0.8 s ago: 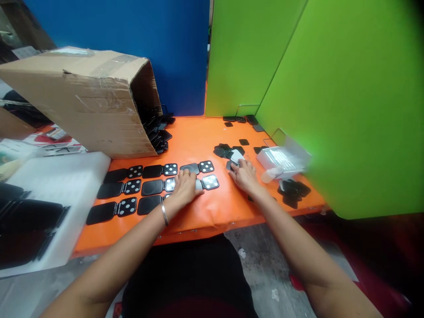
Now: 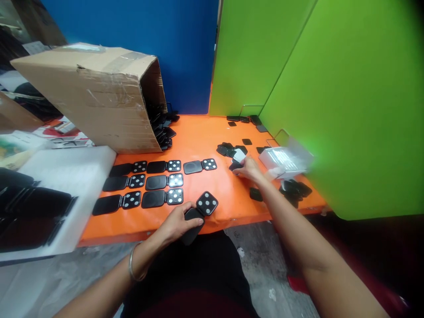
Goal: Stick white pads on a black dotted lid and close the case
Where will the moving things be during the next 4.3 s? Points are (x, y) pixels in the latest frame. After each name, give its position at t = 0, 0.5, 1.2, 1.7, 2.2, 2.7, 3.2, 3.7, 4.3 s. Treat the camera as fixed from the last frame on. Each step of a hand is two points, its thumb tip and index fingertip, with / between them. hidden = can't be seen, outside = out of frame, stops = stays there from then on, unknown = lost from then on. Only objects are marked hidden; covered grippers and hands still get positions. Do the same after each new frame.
black hinged case with dotted lid: (199, 214) (199, 206) (200, 205) (192, 210) (197, 211) (202, 207) stops
white-backed square pad: (236, 165) (229, 184) stops
black square pad: hidden (236, 169) (239, 168) (223, 195) (228, 200) stops
small white glue bottle: (274, 173) (274, 173) (274, 173) (274, 173) (274, 173) (273, 173) (240, 195) (229, 198) (226, 195)
left hand: (204, 220)/(202, 213) (201, 209)/(201, 198) (201, 209)/(200, 199) (196, 213)/(195, 207) (199, 213)/(199, 207) (205, 216)/(202, 198) (205, 217)/(204, 201) stops
right hand: (236, 170)/(241, 164) (234, 188)/(238, 190) (239, 172)/(239, 169) (230, 197)/(221, 195) (267, 190)/(272, 186) (269, 175)/(273, 178) (240, 198)/(241, 195) (226, 195)/(231, 198) (221, 193)/(225, 196)

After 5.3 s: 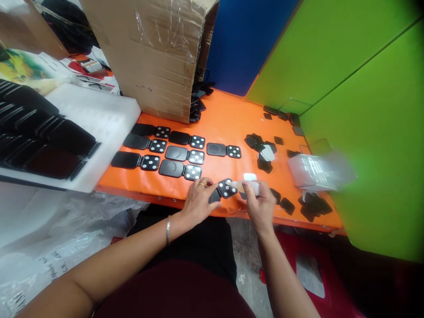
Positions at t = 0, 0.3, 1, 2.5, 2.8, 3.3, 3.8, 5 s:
small white glue bottle: (248, 187) (250, 187) (257, 195) (280, 188) (284, 191) (260, 200) (259, 198) (302, 178)
right hand: (245, 183)/(246, 185) (250, 181)/(250, 188) (257, 190)/(256, 197) (282, 191)/(280, 195) (282, 197)/(278, 197) (254, 194)/(257, 203) (252, 193)/(255, 202) (287, 178)/(290, 180)

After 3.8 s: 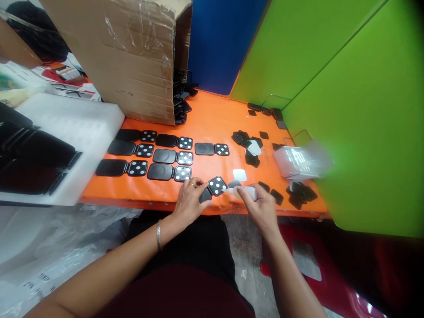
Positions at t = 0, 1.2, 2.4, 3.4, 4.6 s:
black hinged case with dotted lid: (209, 190) (209, 189) (202, 197) (206, 209) (205, 212)
black square pad: (235, 185) (235, 185) (235, 186) (218, 196) (215, 199)
small white glue bottle: (244, 193) (286, 169) (281, 170) stops
left hand: (210, 200)/(212, 184) (209, 199)/(207, 185) (207, 192)/(207, 196) (211, 201)/(212, 205) (213, 205)/(214, 208)
right hand: (239, 188)/(244, 197) (274, 171)/(277, 172) (239, 188)/(242, 179) (221, 190)/(224, 195) (218, 192)/(224, 200)

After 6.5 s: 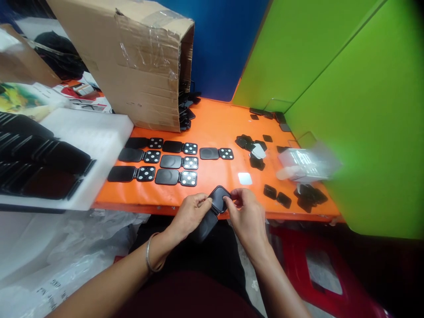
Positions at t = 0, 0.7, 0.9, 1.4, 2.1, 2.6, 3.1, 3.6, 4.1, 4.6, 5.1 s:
black hinged case with dotted lid: (213, 212) (220, 208) (220, 208) (222, 198) stops
black square pad: (220, 198) (227, 193) (228, 193) (232, 194) (232, 200) stops
left hand: (214, 199)/(210, 211) (228, 214)/(222, 200) (227, 212)/(223, 200) (225, 204)/(222, 197) (228, 207)/(230, 193) stops
right hand: (229, 196)/(232, 195) (218, 193)/(222, 194) (216, 192)/(222, 194) (231, 189)/(234, 203) (235, 207)/(232, 195) (233, 207)/(236, 209) (231, 208)/(230, 193) (232, 206)/(231, 192) (230, 207)/(229, 194) (239, 216)/(228, 203) (238, 217)/(224, 204)

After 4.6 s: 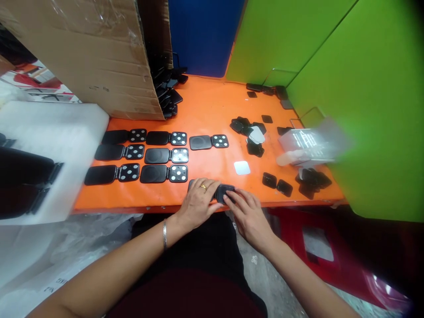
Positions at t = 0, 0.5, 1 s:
right hand: (236, 211)/(223, 197) (234, 211)/(218, 199) (231, 206)/(234, 180)

